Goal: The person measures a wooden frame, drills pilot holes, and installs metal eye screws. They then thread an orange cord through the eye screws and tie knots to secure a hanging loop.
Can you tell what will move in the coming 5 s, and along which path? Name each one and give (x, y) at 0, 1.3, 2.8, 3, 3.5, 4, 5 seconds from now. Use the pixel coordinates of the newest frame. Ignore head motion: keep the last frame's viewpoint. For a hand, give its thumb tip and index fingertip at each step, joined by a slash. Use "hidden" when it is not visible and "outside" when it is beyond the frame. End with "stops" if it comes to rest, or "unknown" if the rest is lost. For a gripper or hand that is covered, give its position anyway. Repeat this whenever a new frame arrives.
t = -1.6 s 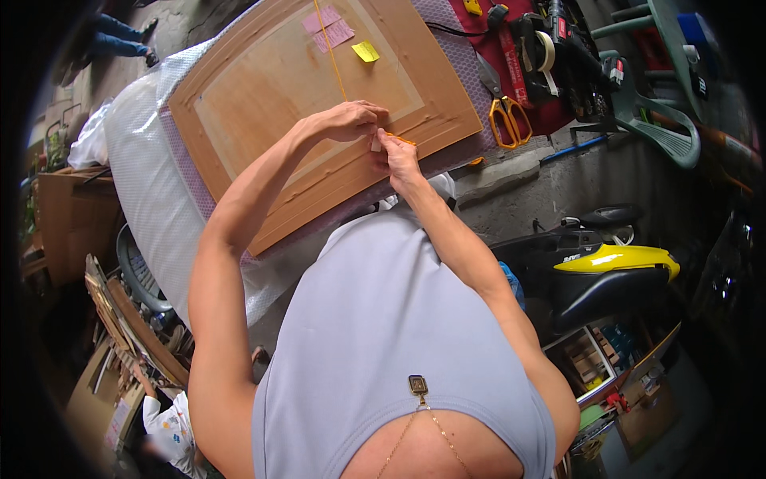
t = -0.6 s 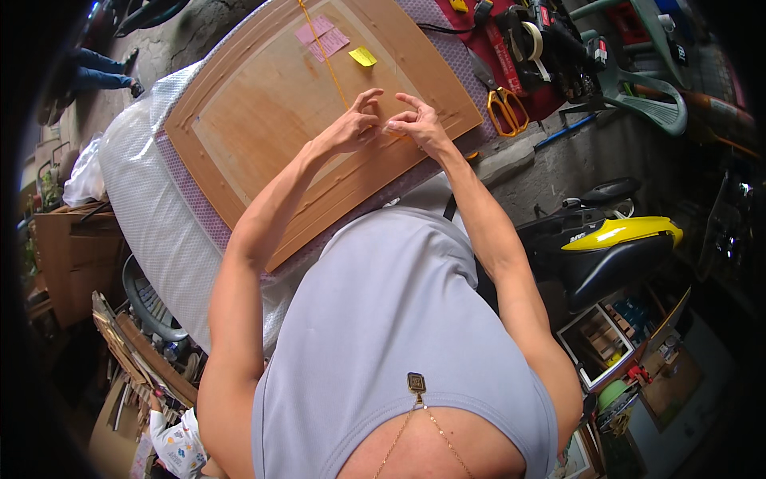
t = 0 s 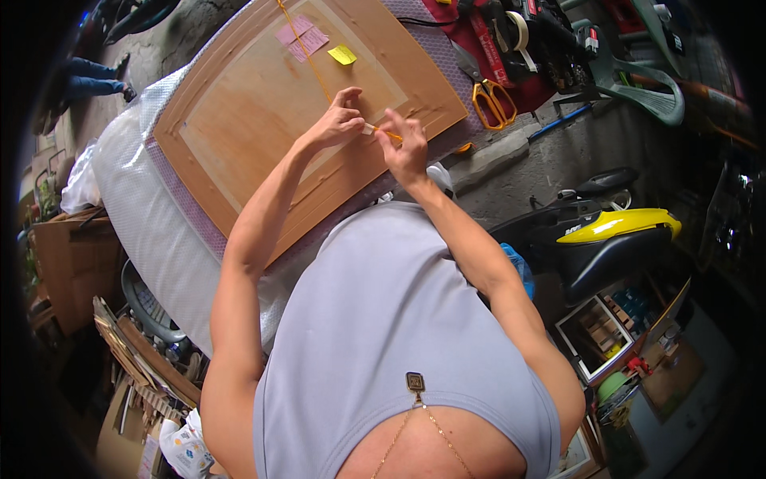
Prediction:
orange cord: (314, 66) (300, 45) (316, 61) (313, 61) (312, 61) (310, 57) (306, 55)
strip of pale tape: hidden (521, 61) (289, 1) (285, 5) (285, 7) (282, 7) (276, 6)
left hand: (364, 123)/(359, 129) (358, 135)/(353, 134) (280, 9)/(281, 11) (276, 10)/(280, 11) stops
right hand: (373, 140)/(378, 116) (526, 58)/(519, 65) outside/(288, 5) (279, 1)/(287, 8) (280, 5)/outside (283, 8)/(275, 5) outside

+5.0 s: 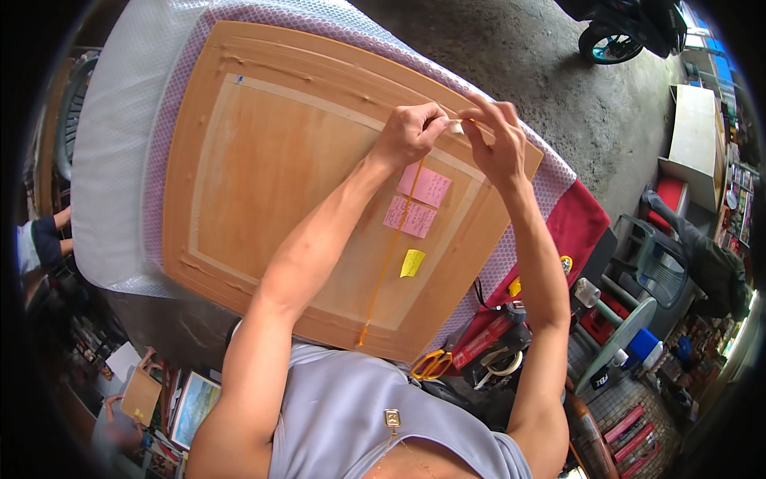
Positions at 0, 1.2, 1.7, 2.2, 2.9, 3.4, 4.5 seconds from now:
orange cord: (395, 237) (388, 225) (326, 281) stops
orange-handled scissors: (434, 362) (434, 362) (442, 346) (433, 392) (450, 348) (451, 363) (451, 363)
black and yellow tape measure: (515, 313) (515, 313) (520, 308) (524, 289) stops
yellow utility knife: (516, 286) (516, 286) (516, 286) (516, 286) (546, 274) (548, 284) (548, 284)
strip of pale tape: (455, 126) (443, 102) hidden hidden hidden hidden hidden
left hand: (446, 117)/(443, 123) (442, 103)/(444, 96) (469, 279)/(478, 266) (492, 342)/(482, 308) (536, 265)/(528, 237) (197, 149)/(175, 145) outside
right hand: (472, 124)/(481, 99) (491, 276)/(501, 275) (412, 350)/(435, 346) (409, 394)/(431, 390) (421, 348)/(443, 347) (424, 289)/(454, 280) (263, 343)/(260, 331)

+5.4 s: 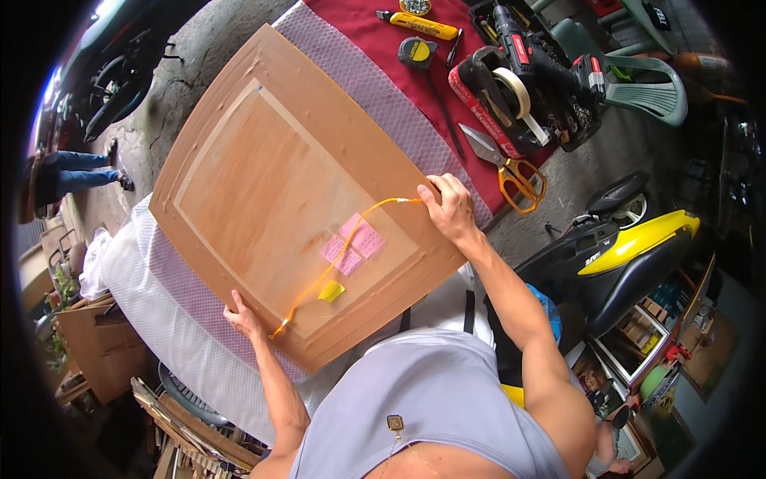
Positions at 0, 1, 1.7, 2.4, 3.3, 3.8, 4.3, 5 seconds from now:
wooden picture frame: (293, 210) (298, 218) (313, 227) (307, 232) (295, 224) (290, 219) (288, 213) (295, 210)
orange-handled scissors: (507, 168) (507, 168) (507, 168) (507, 168) (489, 161) (494, 191) (454, 207) (471, 197)
bubble wrap sheet: (186, 311) (186, 311) (216, 335) stops
left hand: (233, 292)/(230, 301) (315, 340)/(308, 357) (381, 288)/(386, 283) (384, 288)/(387, 283) (353, 303)/(357, 291) (313, 326)/(306, 346) (275, 303)/(254, 308) (304, 346)/(302, 352)
right hand: (423, 190)/(430, 180) (488, 217)/(489, 213) (469, 215)/(475, 222) (483, 227)/(486, 220) (497, 175)/(494, 159) (484, 198)/(494, 185) (456, 216)/(466, 203) (476, 203)/(486, 197)

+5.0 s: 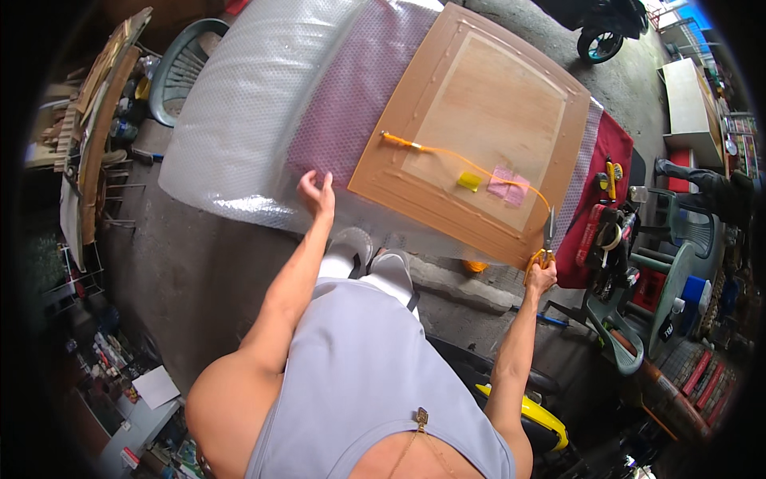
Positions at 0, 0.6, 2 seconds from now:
orange-handled scissors: (546, 249) (398, 290) (288, 276)
bubble wrap sheet: (317, 114) (323, 134) (299, 175)
left hand: (327, 176)/(313, 176) (313, 238)/(312, 238) (297, 252)/(299, 249)
right hand: (536, 256)/(541, 261) (401, 276)/(399, 283) (283, 274)/(282, 286)

